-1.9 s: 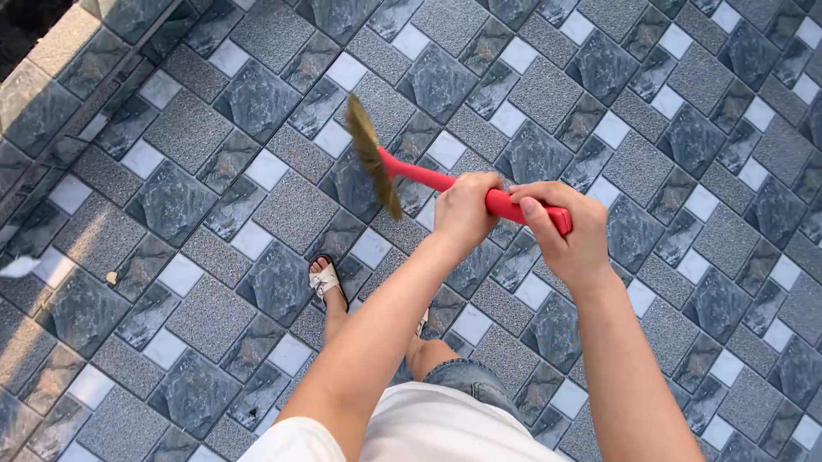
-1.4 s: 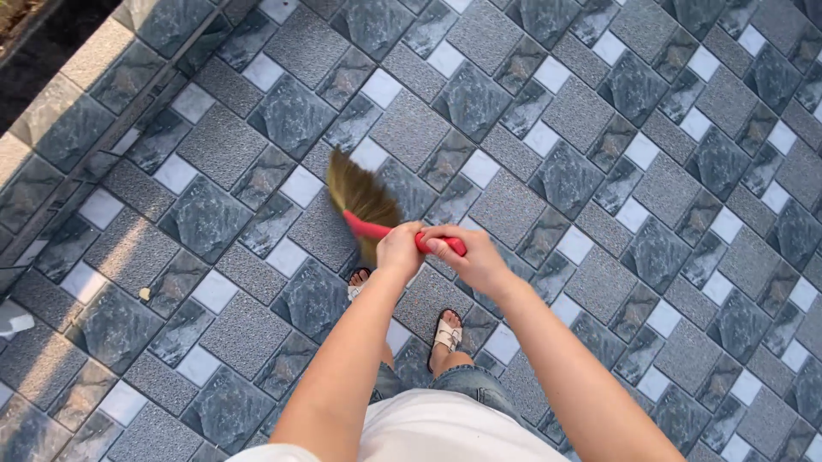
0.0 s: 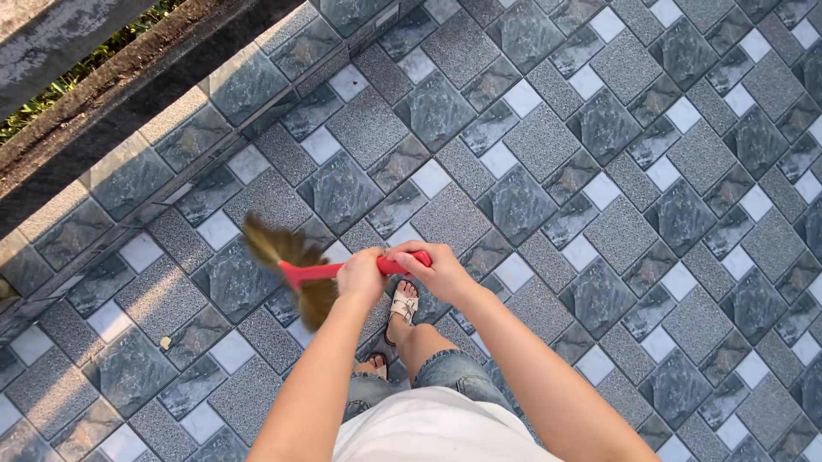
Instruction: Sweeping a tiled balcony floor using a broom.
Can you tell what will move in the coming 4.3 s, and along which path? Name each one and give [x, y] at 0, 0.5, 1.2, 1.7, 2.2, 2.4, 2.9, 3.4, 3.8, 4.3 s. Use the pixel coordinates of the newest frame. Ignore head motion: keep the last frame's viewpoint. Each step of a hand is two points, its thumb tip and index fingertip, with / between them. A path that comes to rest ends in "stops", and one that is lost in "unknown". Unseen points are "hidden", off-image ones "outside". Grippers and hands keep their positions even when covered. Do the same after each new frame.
grass broom with red handle: [308, 272] [412, 150] [329, 72] [271, 50] outside [328, 12] outside outside outside outside
left hand: [382, 271]/[384, 260] [489, 186]/[493, 177] [379, 117]/[380, 113] [378, 58]/[380, 55] [430, 29]/[441, 18] [387, 62]/[389, 58] outside outside outside outside
right hand: [399, 257]/[392, 256] [530, 166]/[526, 161] [365, 89]/[364, 89] outside outside [372, 7]/[371, 11] outside outside outside outside

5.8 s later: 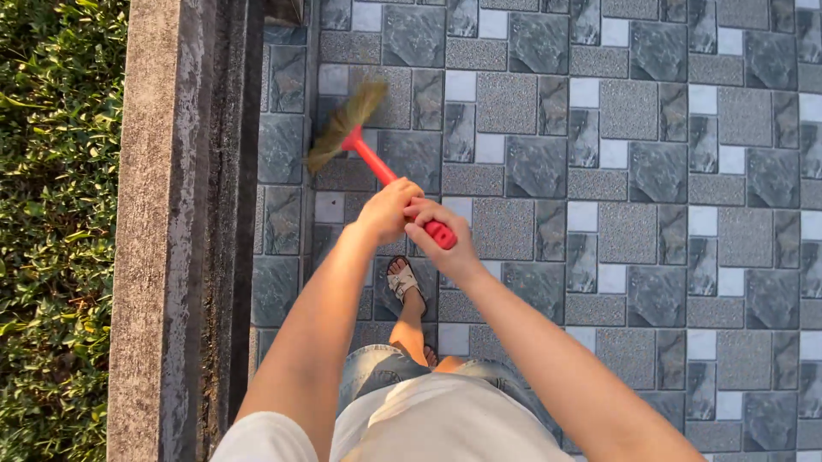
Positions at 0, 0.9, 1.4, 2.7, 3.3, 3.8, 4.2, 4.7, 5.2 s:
grass broom with red handle: [365, 153] [347, 395] outside outside outside outside outside outside outside
left hand: [417, 223]/[422, 209] [404, 419]/[401, 398] outside outside outside outside outside outside outside
right hand: [409, 229]/[416, 228] [387, 454]/[394, 453] outside outside outside outside outside outside outside

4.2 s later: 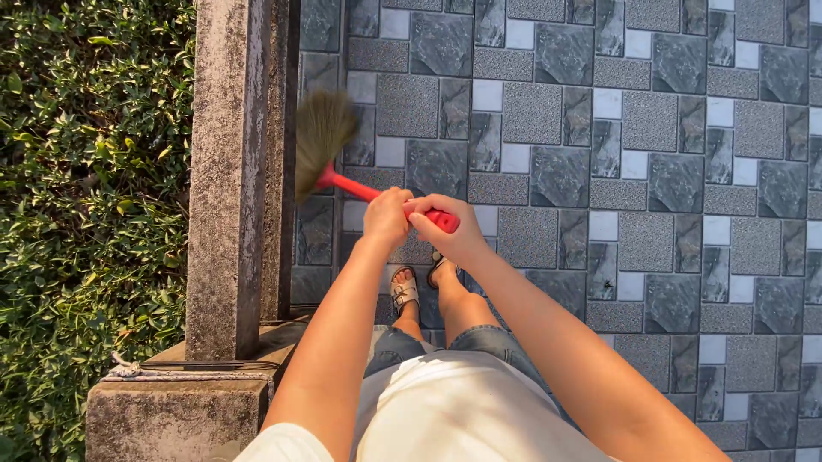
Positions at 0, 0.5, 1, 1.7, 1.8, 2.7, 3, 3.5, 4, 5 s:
grass broom with red handle: [342, 180] [398, 183] [382, 155] [427, 186] [466, 212] [578, 351] [415, 310] [415, 437] [390, 399] [420, 396]
left hand: [413, 216]/[410, 206] [486, 190]/[498, 170] [435, 196]/[429, 183] [425, 231]/[428, 199] [437, 246]/[436, 218] [493, 339]/[491, 315] [421, 393]/[415, 370] [477, 387]/[470, 369] [457, 368]/[452, 356] [495, 393]/[487, 384]
right hand: [415, 216]/[416, 216] [495, 171]/[486, 172] [426, 210]/[426, 200] [476, 227]/[473, 224] [501, 241]/[498, 236] [619, 339]/[612, 331] [464, 342]/[461, 333] [493, 457]/[483, 444] [476, 442]/[469, 429] outside

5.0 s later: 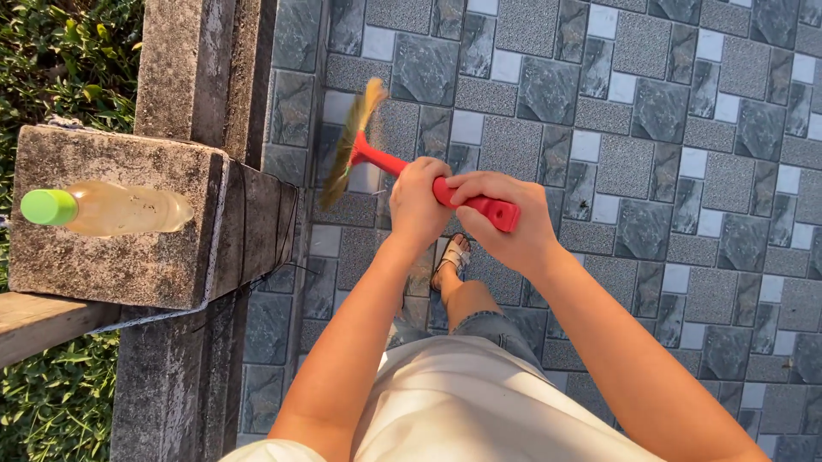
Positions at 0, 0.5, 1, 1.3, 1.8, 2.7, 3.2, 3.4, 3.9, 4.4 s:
grass broom with red handle: [375, 155] [439, 193] [373, 197] [409, 242] [571, 302] [498, 386] [347, 455] [368, 436] outside outside
left hand: [456, 191]/[448, 179] [475, 222]/[474, 209] [429, 217]/[426, 206] [448, 265]/[446, 255] [528, 287]/[541, 270] [505, 371]/[505, 358] [408, 427]/[400, 421] [419, 427]/[414, 417] [516, 441]/[517, 423] [419, 449]/[413, 443]
right hand: [464, 209]/[458, 197] [460, 227]/[460, 215] [435, 254]/[430, 238] [460, 306]/[453, 291] [553, 381]/[558, 377] outside outside outside outside outside

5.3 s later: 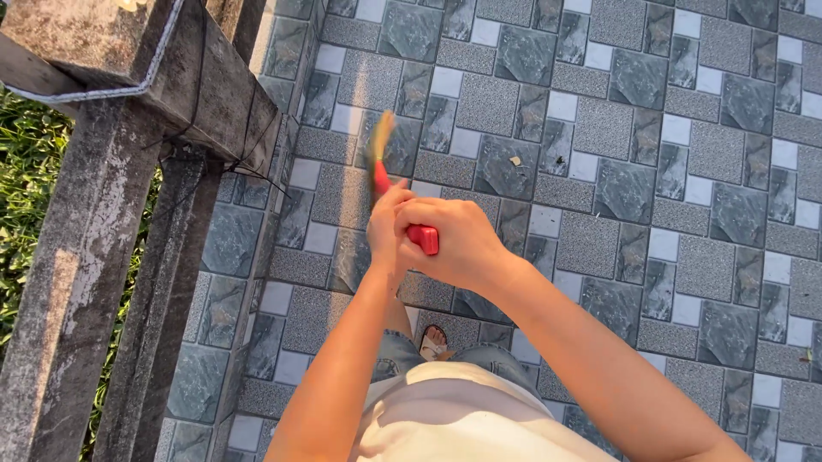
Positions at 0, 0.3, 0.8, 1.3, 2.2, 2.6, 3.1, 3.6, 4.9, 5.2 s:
grass broom with red handle: [381, 180] [301, 136] [437, 76] [453, 34] [795, 223] [568, 159] [380, 192] [591, 331] [288, 385] [392, 416]
small dry leaf: [515, 160] [515, 160] [515, 160] [515, 160] [702, 313] [715, 370] stops
left hand: [403, 196]/[413, 194] [365, 185]/[354, 165] [460, 138]/[460, 127] [477, 106]/[477, 63] [613, 210]/[620, 187] [533, 195]/[543, 187] [373, 249]/[364, 221] [490, 325]/[494, 302] [298, 409]/[294, 386] [365, 393]/[367, 372]
right hand: [406, 244]/[405, 229] [357, 181]/[353, 167] [430, 97]/[433, 89] [486, 101]/[488, 93] [712, 179]/[716, 178] [536, 188]/[545, 178] [393, 256]/[389, 248] [623, 336]/[622, 331] [322, 418]/[320, 408] [420, 431]/[420, 423]

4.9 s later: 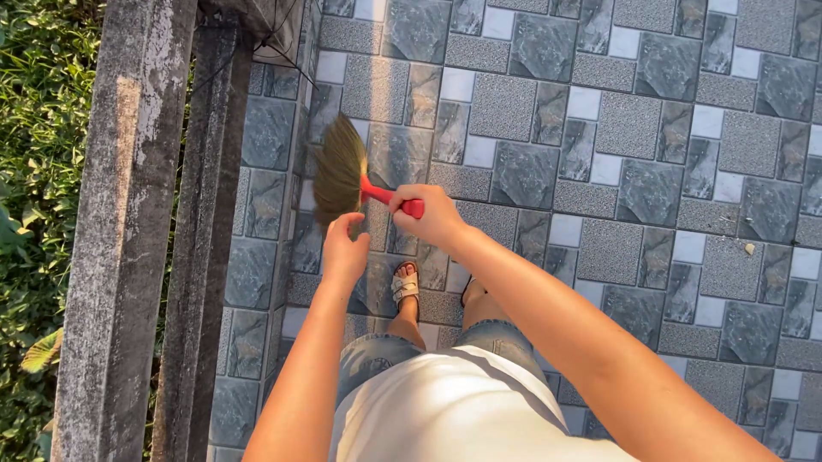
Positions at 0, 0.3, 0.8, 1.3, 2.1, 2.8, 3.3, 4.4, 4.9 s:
grass broom with red handle: [363, 186] [472, 200] [593, 233] [340, 210] [673, 357] [758, 447] outside [309, 290] [406, 378]
left hand: [365, 236]/[359, 217] [428, 220]/[428, 203] [453, 212]/[457, 191] [387, 220]/[368, 204] [584, 338]/[602, 312] [637, 413]/[668, 401] [650, 443]/[681, 425] [384, 315]/[375, 310] [461, 373]/[453, 369]
right hand: [398, 218]/[395, 209] [501, 209]/[500, 204] [491, 208]/[499, 201] [382, 250]/[379, 243] [662, 362]/[664, 356] [699, 456]/[708, 454] outside [378, 348]/[374, 344] [475, 431]/[466, 424]

